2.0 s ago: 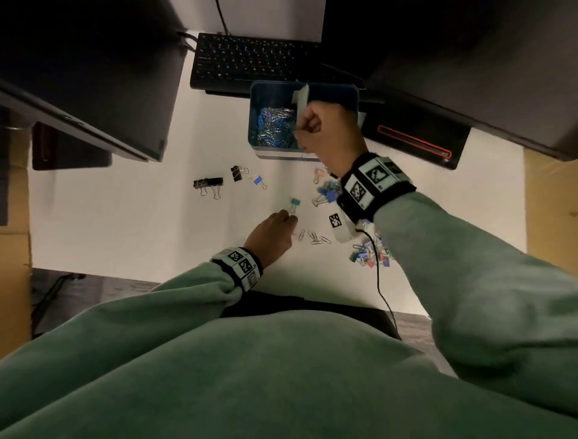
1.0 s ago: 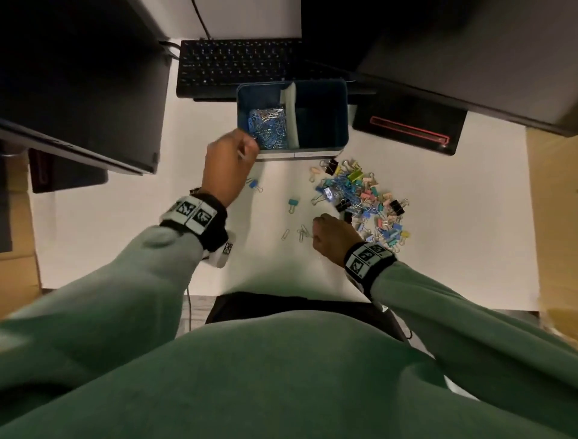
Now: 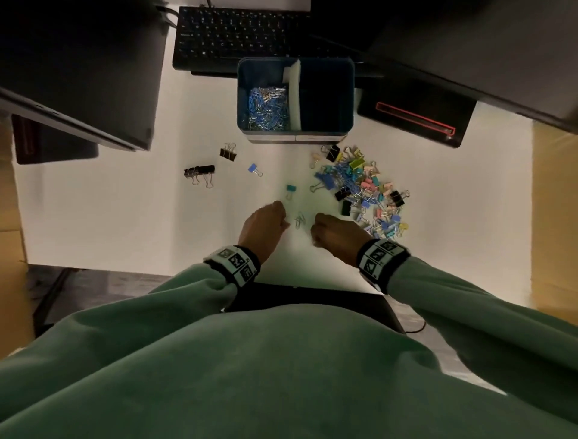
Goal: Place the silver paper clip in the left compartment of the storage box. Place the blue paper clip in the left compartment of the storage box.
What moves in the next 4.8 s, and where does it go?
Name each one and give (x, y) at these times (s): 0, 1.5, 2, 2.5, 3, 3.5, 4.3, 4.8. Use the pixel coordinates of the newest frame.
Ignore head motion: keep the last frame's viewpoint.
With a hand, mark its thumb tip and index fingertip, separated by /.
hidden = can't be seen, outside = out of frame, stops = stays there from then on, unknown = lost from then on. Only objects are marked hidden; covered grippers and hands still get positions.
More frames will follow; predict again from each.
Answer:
large blue binder clip: (325, 180) hidden hidden (295, 184) stops
blue paper clip: hidden hidden hidden hidden (331, 193) (277, 113) hidden hidden
left hand: (286, 222)/(281, 218) (244, 108)/(259, 108) (333, 186)/(333, 173) (346, 189)/(342, 172) (328, 196)/(330, 193) (281, 125)/(279, 121) (303, 209)/(298, 202) (316, 199)/(316, 191)
right hand: (323, 241)/(321, 239) (284, 106)/(283, 105) (353, 197)/(354, 185) (364, 202)/(368, 186) (370, 204)/(373, 192) (331, 198)/(330, 184) (281, 112)/(282, 101) (329, 223)/(329, 223)

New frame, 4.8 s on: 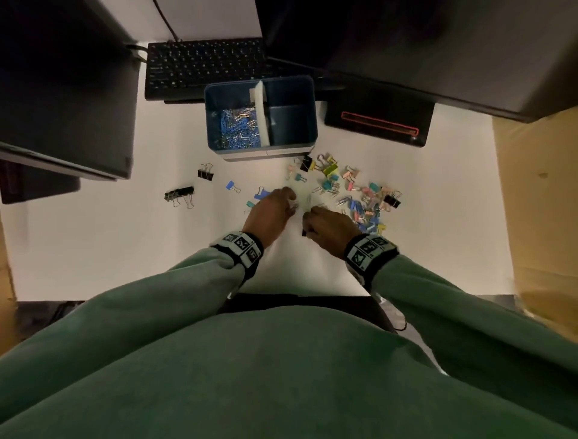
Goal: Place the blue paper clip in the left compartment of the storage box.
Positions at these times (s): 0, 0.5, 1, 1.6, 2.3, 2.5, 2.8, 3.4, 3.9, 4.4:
left hand: (293, 208)/(293, 200) (291, 209)/(292, 208) (282, 210)/(284, 212) (214, 125)/(218, 113) (312, 203)/(311, 189) (324, 193)/(317, 185) (295, 194)/(298, 183) (304, 216)/(313, 196) (314, 212)/(317, 201) (302, 205)/(301, 207)
right hand: (308, 231)/(308, 230) (355, 183)/(357, 172) (325, 209)/(323, 206) (244, 127)/(247, 117) (351, 174)/(351, 176) (349, 183)/(352, 185) (361, 173)/(369, 158) (356, 188)/(357, 178) (338, 194)/(339, 196) (312, 218)/(316, 205)

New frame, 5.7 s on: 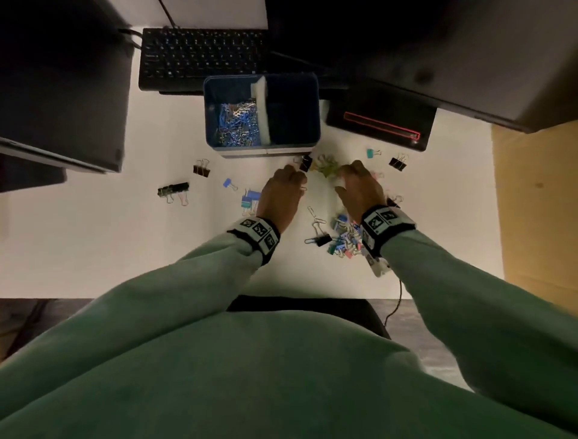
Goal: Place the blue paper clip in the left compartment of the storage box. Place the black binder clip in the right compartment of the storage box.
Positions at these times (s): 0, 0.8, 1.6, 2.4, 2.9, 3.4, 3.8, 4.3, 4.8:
black binder clip: (322, 239) (322, 239) (322, 239) (322, 239) (322, 239) (322, 239) (310, 244) (304, 234) (298, 224)
blue paper clip: hidden hidden hidden (296, 231) (275, 207) (286, 213) hidden hidden hidden
left hand: (299, 195)/(301, 188) (280, 216)/(282, 216) (264, 219)/(269, 220) (288, 229)/(286, 231) (265, 209)/(263, 209) (280, 216)/(276, 214) (243, 131)/(246, 135) (329, 182)/(336, 165) (303, 199)/(305, 203)
right hand: (340, 190)/(341, 176) (314, 217)/(312, 210) (325, 220)/(326, 214) (323, 206)/(309, 208) (285, 160)/(286, 167) (291, 171)/(287, 162) (314, 247)/(314, 235) (353, 219)/(359, 205) (370, 209)/(371, 205)

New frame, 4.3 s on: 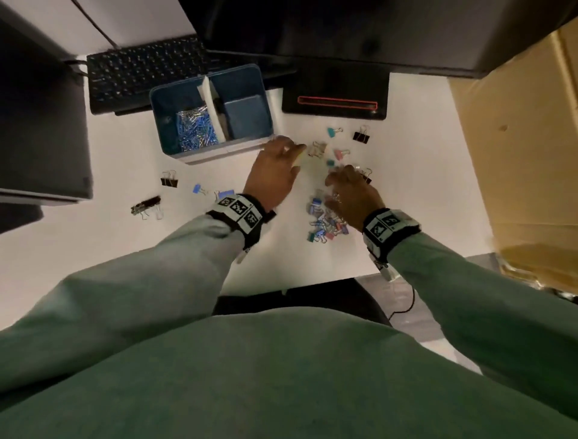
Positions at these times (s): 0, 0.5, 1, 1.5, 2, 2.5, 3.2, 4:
black binder clip: (279, 224) (270, 215) (270, 215) (270, 215) (270, 215) (270, 215) (270, 215) hidden
left hand: (293, 167)/(297, 150) (273, 190)/(275, 193) (275, 193)/(280, 194) (183, 125)/(184, 119) (311, 203)/(313, 193) (290, 205)/(293, 193) (309, 218)/(312, 216) (305, 221)/(302, 221)
right hand: (326, 200)/(329, 185) (340, 187)/(341, 182) (298, 186)/(302, 172) (326, 202)/(325, 189) (340, 228)/(341, 210) (358, 218)/(358, 194) (351, 204)/(352, 194) (328, 209)/(327, 205)

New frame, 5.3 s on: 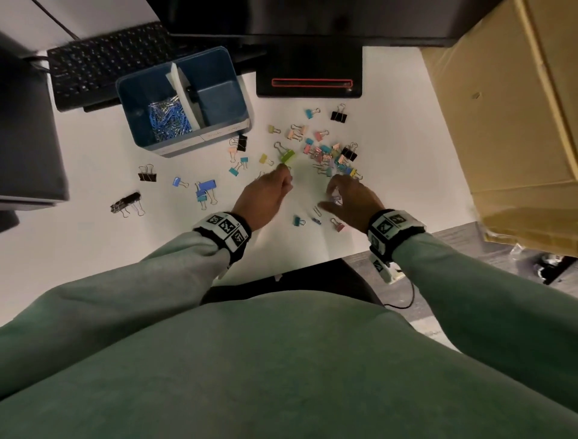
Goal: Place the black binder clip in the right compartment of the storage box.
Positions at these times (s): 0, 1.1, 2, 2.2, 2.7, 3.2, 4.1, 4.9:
black binder clip: (350, 154) hidden (357, 143) (362, 147) stops
left hand: (288, 183)/(283, 184) (161, 105)/(165, 103) (291, 157)/(292, 152) (282, 159)/(281, 153) (291, 156)/(291, 156) (318, 158)/(318, 156) (294, 195)/(320, 181) (169, 113)/(170, 97)
right hand: (320, 202)/(329, 195) (197, 115)/(185, 118) (352, 145)/(352, 139) (360, 148)/(361, 140) (345, 179)/(350, 173) (361, 156)/(373, 150) (363, 191)/(374, 179) (360, 154)/(364, 141)

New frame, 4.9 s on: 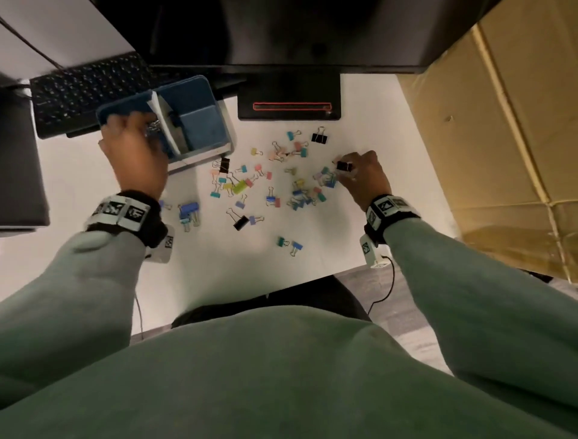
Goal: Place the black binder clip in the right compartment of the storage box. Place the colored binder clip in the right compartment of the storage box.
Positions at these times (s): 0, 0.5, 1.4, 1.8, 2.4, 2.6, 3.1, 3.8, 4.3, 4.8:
bunch of black binder clips: (108, 226) (108, 226) (108, 226) (108, 226) (103, 226) (102, 226) (201, 205) (182, 121) hidden hidden
large blue binder clip: (189, 208) (189, 208) (189, 208) (189, 208) (189, 208) (189, 208) (208, 205) hidden hidden hidden
lime green binder clip: (239, 186) (239, 186) (249, 190) (249, 189) (249, 189) (249, 189) (245, 199) (237, 206) (237, 206) (237, 200)
black binder clip: (344, 167) (362, 176) hidden hidden hidden hidden hidden hidden hidden hidden
left hand: (148, 140)/(150, 125) (312, 206)/(327, 188) (252, 217)/(249, 203) (238, 210)/(240, 208) (128, 154)/(130, 138) (112, 213)/(86, 214) (209, 216)/(201, 200) (191, 133)/(184, 114) (241, 253)/(219, 200) (239, 215)/(234, 199)
right hand: (340, 175)/(344, 162) (373, 176)/(366, 179) (269, 208)/(270, 185) (267, 180)/(266, 170) (270, 105)/(263, 99) (298, 150)/(323, 125) (258, 194)/(252, 173) (195, 120)/(193, 113) (272, 240)/(271, 187) (266, 206)/(264, 199)

